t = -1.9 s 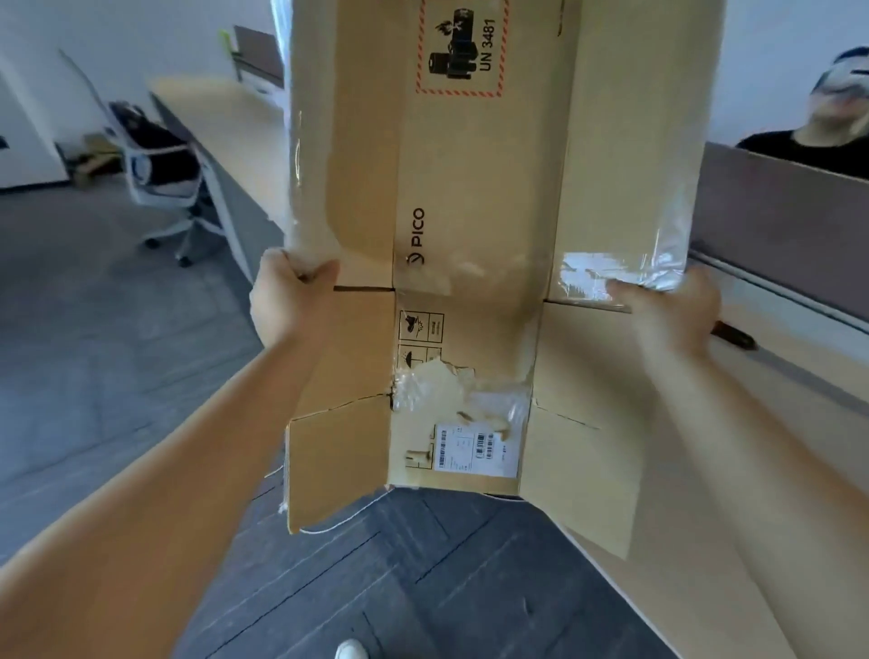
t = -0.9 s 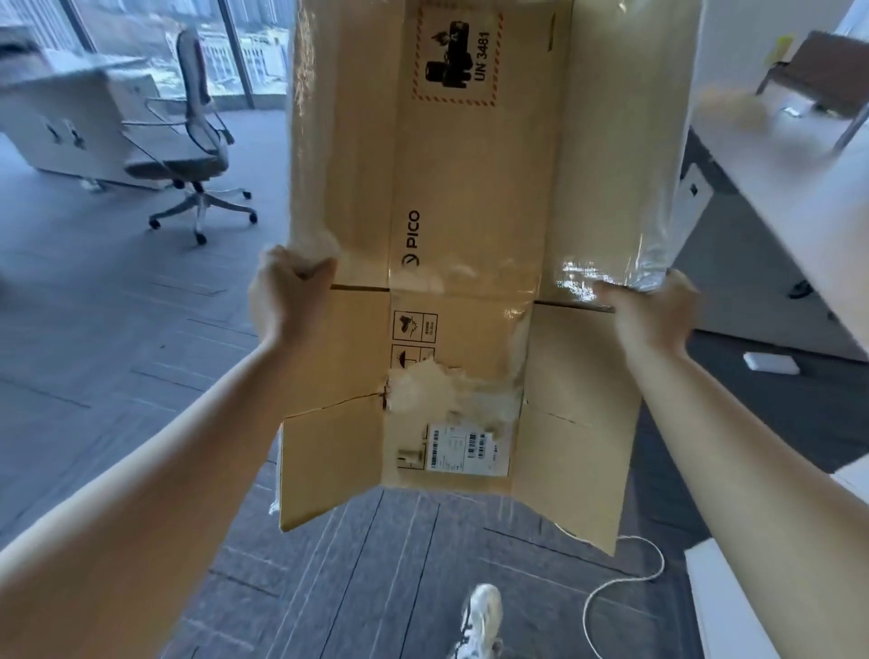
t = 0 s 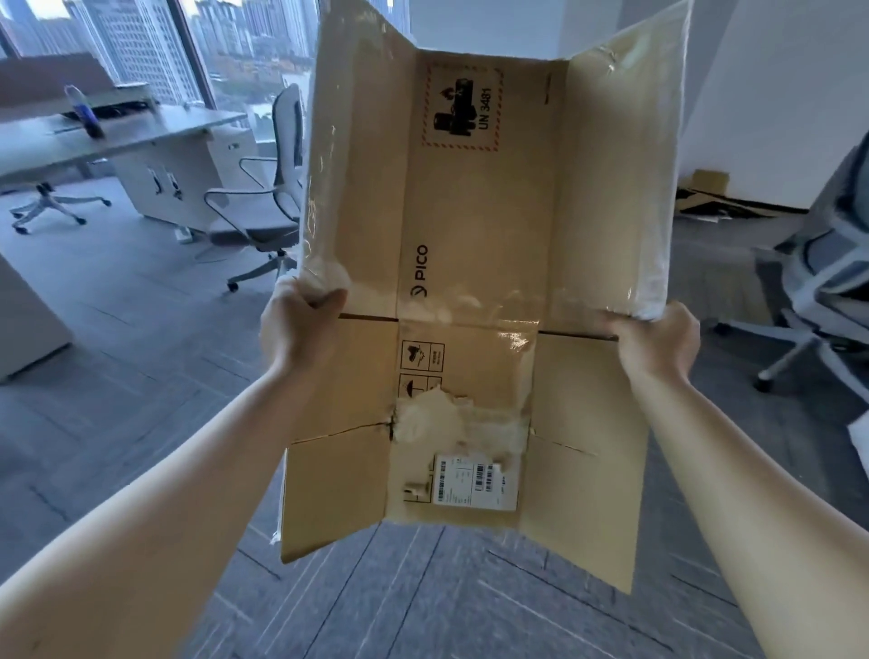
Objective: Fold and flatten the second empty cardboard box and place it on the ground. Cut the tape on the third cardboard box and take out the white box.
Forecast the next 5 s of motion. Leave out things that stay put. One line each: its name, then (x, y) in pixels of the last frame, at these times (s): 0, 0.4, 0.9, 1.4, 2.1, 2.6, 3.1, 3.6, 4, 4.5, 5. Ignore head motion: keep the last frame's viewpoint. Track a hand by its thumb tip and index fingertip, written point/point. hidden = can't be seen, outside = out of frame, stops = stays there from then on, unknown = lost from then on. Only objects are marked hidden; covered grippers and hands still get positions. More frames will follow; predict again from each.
flattened brown cardboard box: (475, 299) (429, 220) (427, 196) (414, 226) (425, 331) (428, 333) (431, 315) (431, 315) (431, 315) hidden hidden
left hand: (336, 286)/(320, 293) (349, 206)/(340, 212) (375, 182)/(368, 185) (384, 212)/(378, 214) (401, 316)/(396, 317) (405, 318)/(399, 316) (414, 296)/(413, 288) (456, 184)/(462, 179) (500, 165)/(515, 156) (523, 202)/(549, 202) (583, 293)/(634, 300)
right hand: (591, 307)/(621, 314) (509, 229)/(529, 233) (485, 207)/(493, 206) (452, 238)/(459, 233) (452, 335)/(459, 339) (457, 336)/(467, 338) (458, 306)/(466, 307) (490, 190)/(501, 190) (524, 172)/(544, 172) (493, 236)/(511, 245) (498, 369)/(513, 405)

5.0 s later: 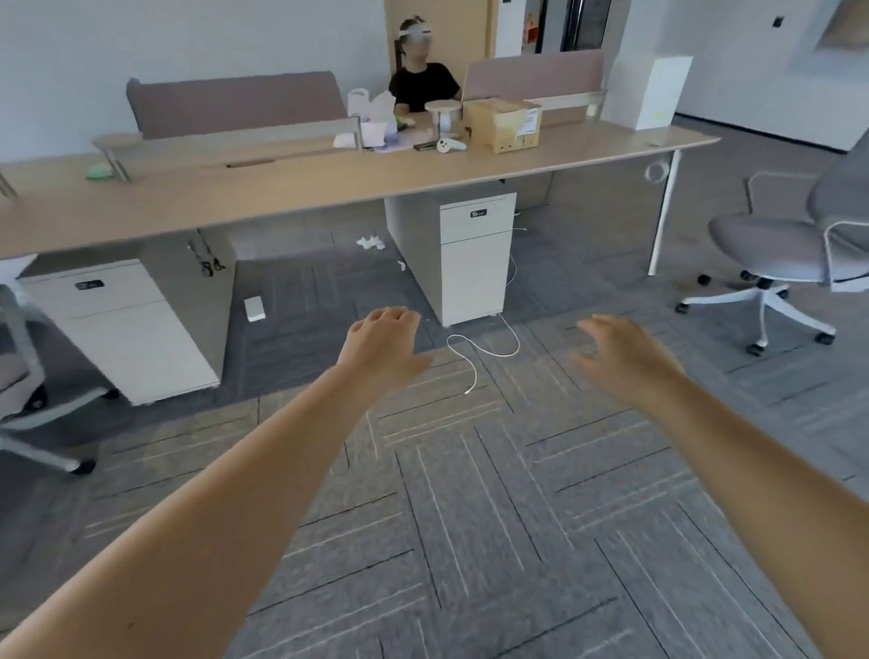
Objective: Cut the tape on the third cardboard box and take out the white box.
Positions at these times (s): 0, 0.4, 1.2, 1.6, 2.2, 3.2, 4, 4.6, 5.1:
taped brown cardboard box: (501, 124) (501, 124) (501, 124) (501, 124) (501, 124) (506, 117) (581, 104) stops
left hand: (427, 348)/(414, 313) (479, 253)/(469, 237) (567, 162)/(558, 156) (569, 148)/(559, 145) (538, 133)/(527, 132) (500, 140)/(497, 134) (579, 111)/(563, 118) (574, 134)/(565, 131) (578, 154)/(563, 155)
right hand: (573, 351)/(583, 332) (570, 256)/(578, 237) (618, 151)/(621, 144) (610, 139)/(610, 134) (572, 124)/(570, 123) (528, 132)/(531, 126) (595, 118)/(598, 114) (602, 128)/(604, 124) (615, 136)/(615, 135)

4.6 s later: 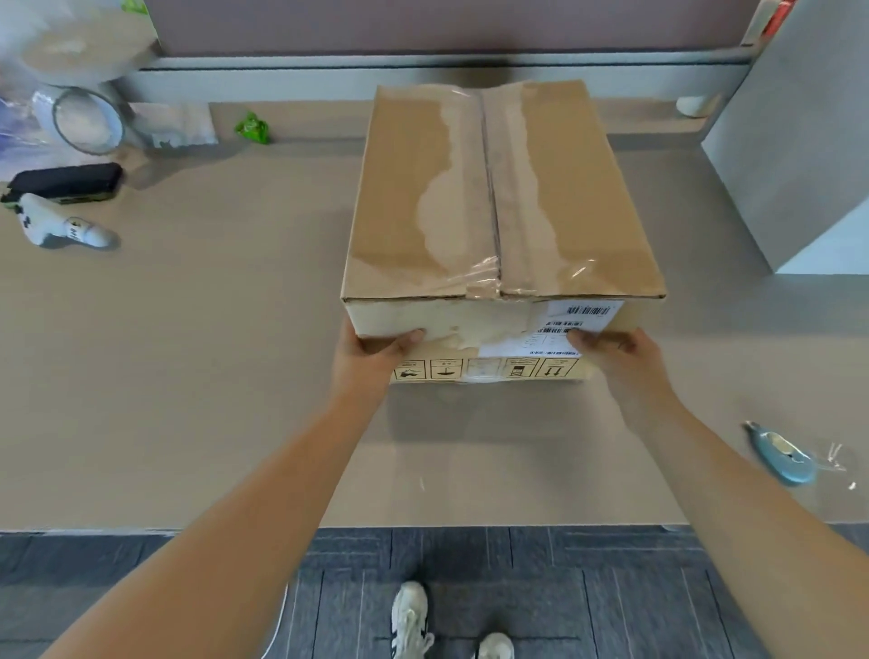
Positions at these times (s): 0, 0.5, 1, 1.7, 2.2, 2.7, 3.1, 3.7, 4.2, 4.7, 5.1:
taped brown cardboard box: (494, 238) (490, 233) (490, 233) (490, 233) (495, 223) (519, 209) (547, 199) (555, 186) (550, 195) stops
small blue box cutter: (783, 455) (783, 455) (783, 455) (829, 402) (781, 337) (804, 379) (818, 353) (702, 309) (734, 303) (749, 300) (756, 294)
left hand: (417, 335)/(389, 307) (413, 417)/(378, 378) (643, 478)/(640, 404) (732, 437)/(738, 357) (654, 301)/(676, 233) (732, 254)/(730, 202) (781, 220)/(759, 170) (674, 242)/(714, 210) (698, 257)/(731, 217) (708, 256)/(737, 213) (709, 257)/(737, 214)
right hand: (564, 332)/(579, 319) (606, 387)/(630, 357) (793, 449)/(802, 418) (819, 398)/(817, 380) (769, 316)/(772, 314) (799, 357)/(804, 350) (810, 332)/(823, 328) (705, 286)/(713, 276) (746, 278)/(742, 270) (756, 276)/(748, 263) (760, 272)/(757, 259)

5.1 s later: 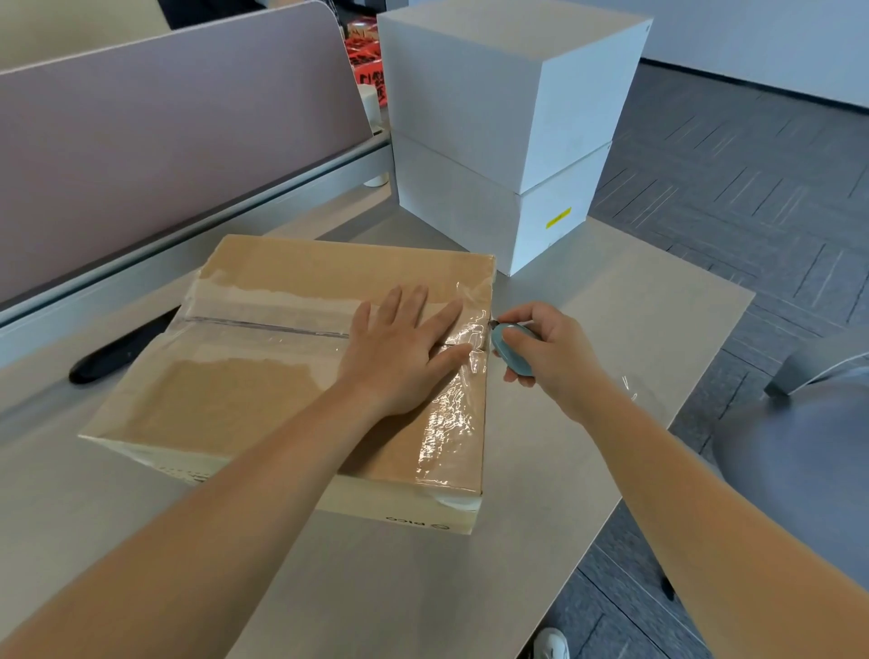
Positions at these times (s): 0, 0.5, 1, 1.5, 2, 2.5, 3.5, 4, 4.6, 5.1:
taped brown cardboard box: (306, 374) (308, 375) (311, 374) (312, 376) (312, 376) (311, 377) (389, 438) (366, 430) (339, 436) (343, 432)
small blue box cutter: (513, 348) (514, 358) (513, 377) (513, 391) (508, 392) (513, 408) (449, 319) (205, 416) (185, 432) (176, 439)
left hand: (466, 339)/(459, 289) (464, 340)/(458, 291) (464, 340)/(458, 291) (464, 340)/(457, 288) (464, 340)/(457, 289) (466, 340)/(458, 290) (328, 362)/(282, 312) (202, 490)/(170, 382) (204, 491)/(177, 383) (202, 492)/(180, 384)
right hand: (504, 327)/(496, 324) (504, 337)/(492, 333) (500, 356)/(492, 355) (506, 370)/(495, 367) (502, 369)/(489, 364) (499, 385)/(492, 385) (424, 308)/(430, 291) (180, 422)/(157, 413) (180, 436)/(143, 440) (178, 457)/(149, 447)

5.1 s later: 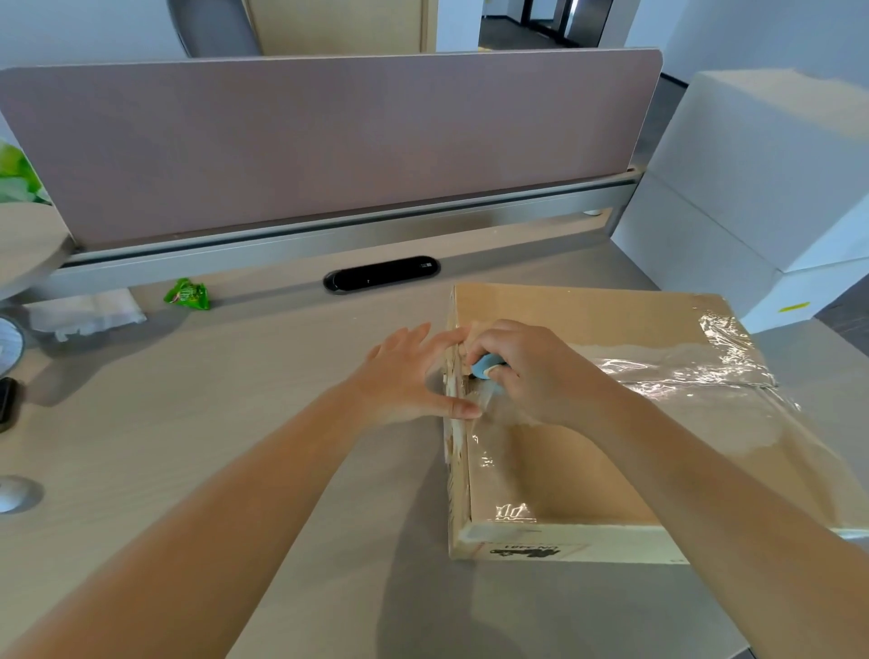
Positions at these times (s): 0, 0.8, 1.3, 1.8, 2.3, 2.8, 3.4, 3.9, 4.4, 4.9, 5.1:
taped brown cardboard box: (631, 419) (642, 422) (642, 422) (643, 424) (637, 428) (629, 419) (637, 419) (617, 414) (623, 412) (654, 413) (643, 415)
small blue box cutter: (487, 365) (501, 368) (497, 372) (535, 372) (603, 372) (605, 367) (724, 375) (720, 375) (764, 374) (798, 383) (859, 366)
left hand: (478, 414)/(468, 324) (482, 419)/(466, 326) (477, 414)/(467, 324) (495, 429)/(469, 326) (535, 409)/(511, 304) (589, 409)/(547, 312) (620, 404)/(562, 312) (713, 410)/(661, 324) (725, 414)/(660, 319) (775, 418)/(656, 321) (746, 419)/(659, 321)
right hand: (485, 380)/(464, 363) (493, 363)/(472, 351) (488, 380)/(473, 359) (542, 367)/(511, 360) (603, 371)/(574, 363) (609, 364)/(577, 355) (730, 374)/(694, 369) (730, 369)/(692, 363) (780, 368)/(737, 361) (794, 383)/(767, 371) (836, 363)/(826, 348)

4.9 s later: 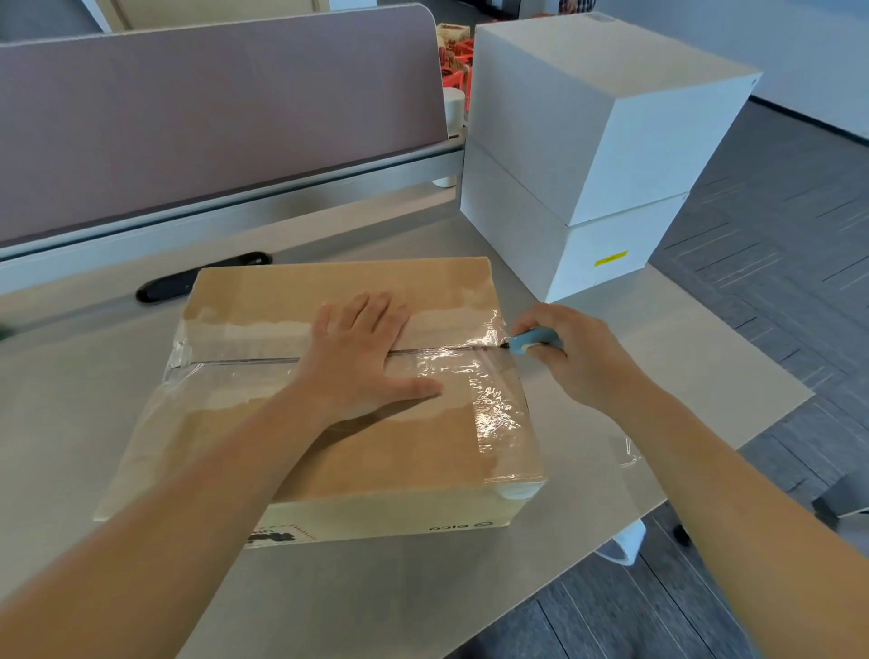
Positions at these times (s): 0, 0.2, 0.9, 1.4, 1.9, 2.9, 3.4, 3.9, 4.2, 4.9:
taped brown cardboard box: (333, 397) (333, 399) (327, 407) (317, 394) (330, 430) (382, 378) (371, 376) (373, 350) stops
small blue box cutter: (534, 340) (567, 316) (406, 384) (402, 311) (407, 412) (568, 368) (529, 436) (536, 422) (540, 420) (539, 431)
left hand: (441, 385)/(409, 294) (439, 387)/(409, 294) (286, 409)/(337, 304) (330, 367)/(282, 314) (378, 450)/(347, 330) (472, 337)/(413, 304) (453, 398)/(456, 331) (490, 371)/(493, 308) (500, 389)/(516, 326) (494, 394)/(515, 329)
right hand: (530, 340)/(506, 332) (549, 316)/(537, 301) (395, 361)/(406, 363) (380, 300)/(391, 289) (383, 388)/(402, 389) (554, 339)/(572, 333) (524, 408)/(540, 412) (534, 397)/(547, 393) (536, 393)/(538, 382) (531, 410)/(525, 400)

